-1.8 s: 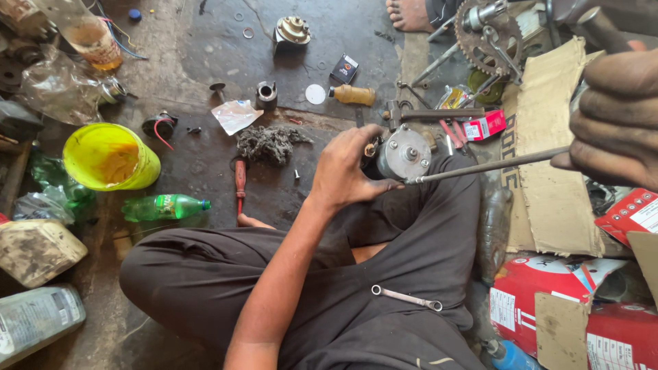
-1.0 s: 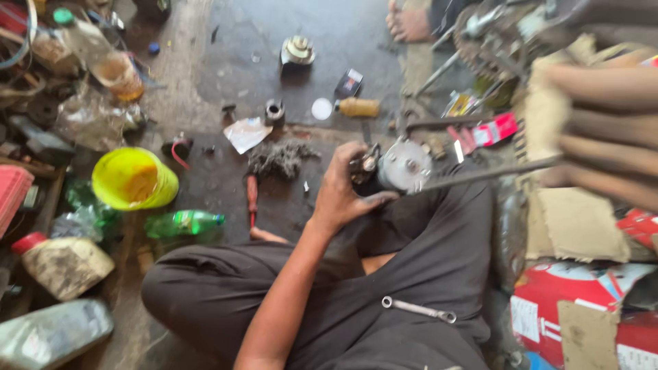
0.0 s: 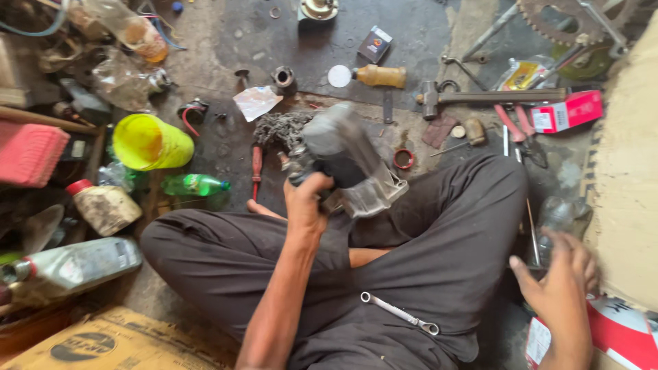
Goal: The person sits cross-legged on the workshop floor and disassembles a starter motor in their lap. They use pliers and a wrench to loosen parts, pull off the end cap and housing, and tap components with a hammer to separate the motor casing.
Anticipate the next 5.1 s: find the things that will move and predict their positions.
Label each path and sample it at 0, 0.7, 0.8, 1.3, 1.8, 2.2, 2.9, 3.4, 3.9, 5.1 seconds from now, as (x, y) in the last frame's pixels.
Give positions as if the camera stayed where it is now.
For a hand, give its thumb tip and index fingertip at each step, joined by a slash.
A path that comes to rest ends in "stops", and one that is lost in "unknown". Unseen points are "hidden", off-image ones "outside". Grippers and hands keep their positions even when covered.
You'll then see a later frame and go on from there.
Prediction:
starter motor: (344, 162) (328, 221) (333, 230) (341, 235) (316, 221) (318, 221) (314, 217) (312, 215) (311, 212) (319, 224)
left hand: (325, 176)/(319, 165) (314, 232)/(310, 221) (326, 241)/(318, 226) (311, 268)/(313, 220) (262, 227)/(278, 219) (265, 222)/(282, 218) (291, 230)/(274, 219) (300, 230)/(278, 219) (294, 215)/(280, 194) (307, 242)/(286, 230)
right hand: (512, 259)/(546, 229) (399, 208)/(393, 191) (368, 234)/(365, 201) (371, 213)/(345, 207) (328, 221)/(318, 207) (329, 220)/(317, 206) (321, 217)/(314, 198) (323, 217)/(317, 198) (320, 215)/(321, 188) (332, 244)/(322, 217)

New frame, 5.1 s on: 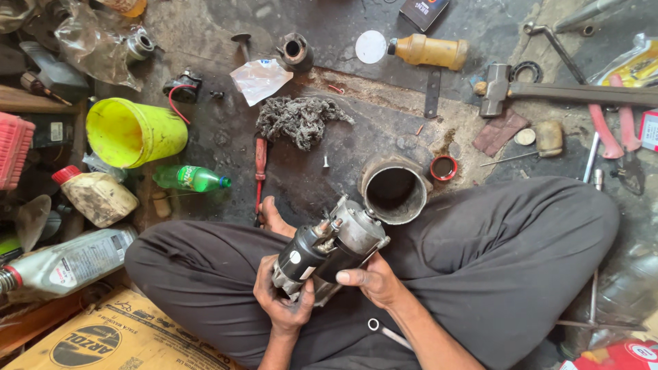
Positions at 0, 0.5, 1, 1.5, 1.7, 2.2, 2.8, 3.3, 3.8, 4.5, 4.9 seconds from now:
hammer with wooden handle: (550, 91) (550, 91) (550, 91) (550, 91) (550, 91) (550, 91) (550, 91) (554, 91) (557, 91) (451, 215) (472, 232)
left hand: (312, 279)/(288, 258) (312, 280)/(286, 261) (314, 279)/(289, 262) (322, 289)/(288, 264) (324, 294)/(287, 269) (324, 287)/(290, 257) (311, 275)/(290, 256) stops
right hand: (342, 277)/(334, 232) (340, 274)/(331, 231) (392, 211)/(399, 210) (372, 205)/(374, 208) (380, 211)/(379, 209) (388, 209)/(388, 204) (387, 205)/(389, 201) (512, 207)/(512, 197) (497, 105)/(496, 69) (406, 238)/(415, 214) (409, 252)/(416, 227)

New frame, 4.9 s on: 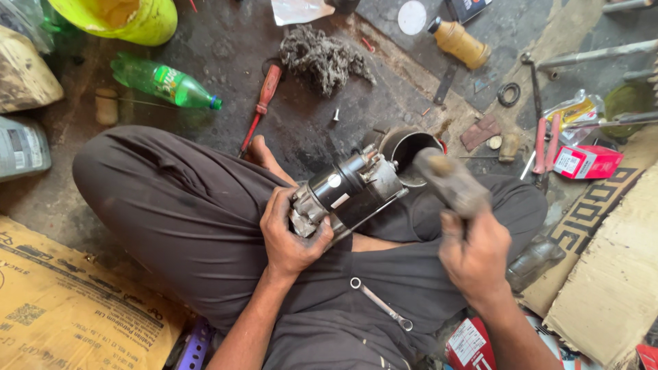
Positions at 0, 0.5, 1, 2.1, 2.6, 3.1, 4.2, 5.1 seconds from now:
starter motor: (344, 193) (345, 193) (345, 195) hidden hidden (357, 207) (351, 219) (352, 217)
hammer with wooden handle: (462, 206) (454, 194) (561, 262) hidden (421, 315) stops
right hand: (440, 208)/(452, 187) (440, 202)/(453, 188) (463, 210)/(483, 190) (476, 258)/(484, 253) unknown

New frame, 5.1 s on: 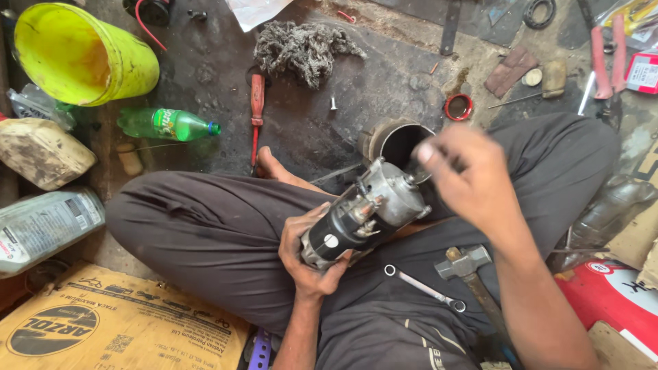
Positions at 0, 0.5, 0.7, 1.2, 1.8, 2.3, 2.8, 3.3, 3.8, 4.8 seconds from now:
starter motor: (362, 214) (334, 222) (345, 221) (352, 221) (350, 217) (344, 217) (340, 213) (339, 215) stops
left hand: (348, 247)/(321, 224) (318, 246)/(299, 231) (323, 246)/(305, 227) (336, 244)/(314, 228) (338, 241)/(313, 229) (329, 235)/(309, 226) (314, 224)/(271, 187) (342, 204)/(342, 151) (373, 211)/(370, 163) (372, 211)/(370, 163)
right hand: (418, 149)/(418, 144) (404, 182)/(394, 160) (400, 188)/(386, 167) (405, 184)/(397, 170) (403, 178)/(392, 167) (397, 177)/(395, 168) (393, 174)/(390, 164) (390, 170)/(389, 166) (394, 174)/(392, 170) (461, 205)/(472, 184)

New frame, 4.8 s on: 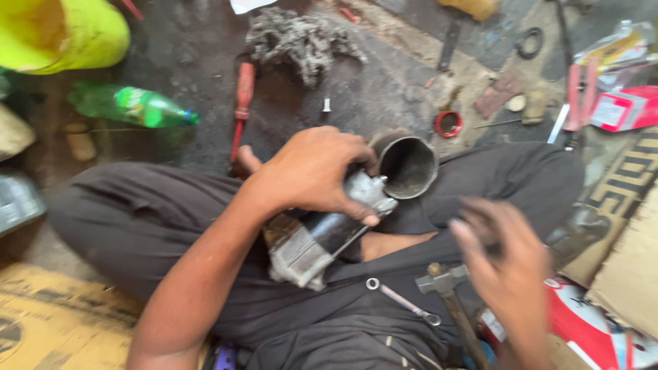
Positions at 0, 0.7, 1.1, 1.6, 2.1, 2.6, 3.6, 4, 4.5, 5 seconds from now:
hammer with wooden handle: (458, 313) (497, 292) (436, 220) (429, 212) (424, 216) (424, 214) (428, 214) (434, 210) (428, 215) (446, 203)
left hand: (368, 225)/(367, 174) (368, 224)/(368, 174) (367, 227)/(369, 173) (368, 228)/(369, 172) (370, 225)/(356, 162) (370, 226)/(345, 143) (370, 224)/(341, 150) (369, 222)/(337, 154) (370, 223)/(339, 154) (367, 224)/(337, 159)
right hand: (455, 225)/(466, 205) (501, 287)/(520, 243) (429, 219)/(444, 181) (427, 215)/(439, 179) (423, 215)/(432, 186) (421, 211)/(432, 177) (427, 210)/(443, 176) (432, 202)/(449, 171) (420, 206)/(435, 173) (434, 198)/(449, 167)

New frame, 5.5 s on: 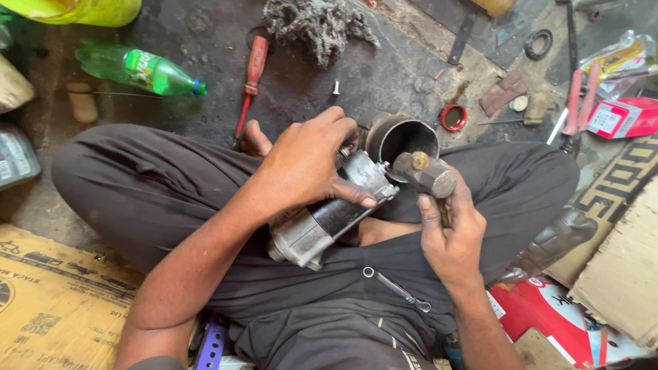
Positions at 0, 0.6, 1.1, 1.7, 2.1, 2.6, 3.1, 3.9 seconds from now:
hammer with wooden handle: (440, 202) (438, 199) (440, 205) (437, 212) (437, 209) (433, 201) (437, 210) (421, 195)
left hand: (370, 209)/(346, 141) (363, 208)/(339, 147) (366, 208)/(346, 144) (364, 210)/(350, 147) (365, 207)/(347, 146) (363, 204)/(342, 145) (362, 232)/(356, 162) (371, 209)/(351, 141)
right hand: (425, 197)/(444, 166) (422, 192)/(442, 163) (423, 201)/(445, 170) (419, 207)/(443, 178) (420, 204)/(444, 175) (414, 195)/(436, 163) (412, 189)/(400, 178) (397, 171)/(393, 167)

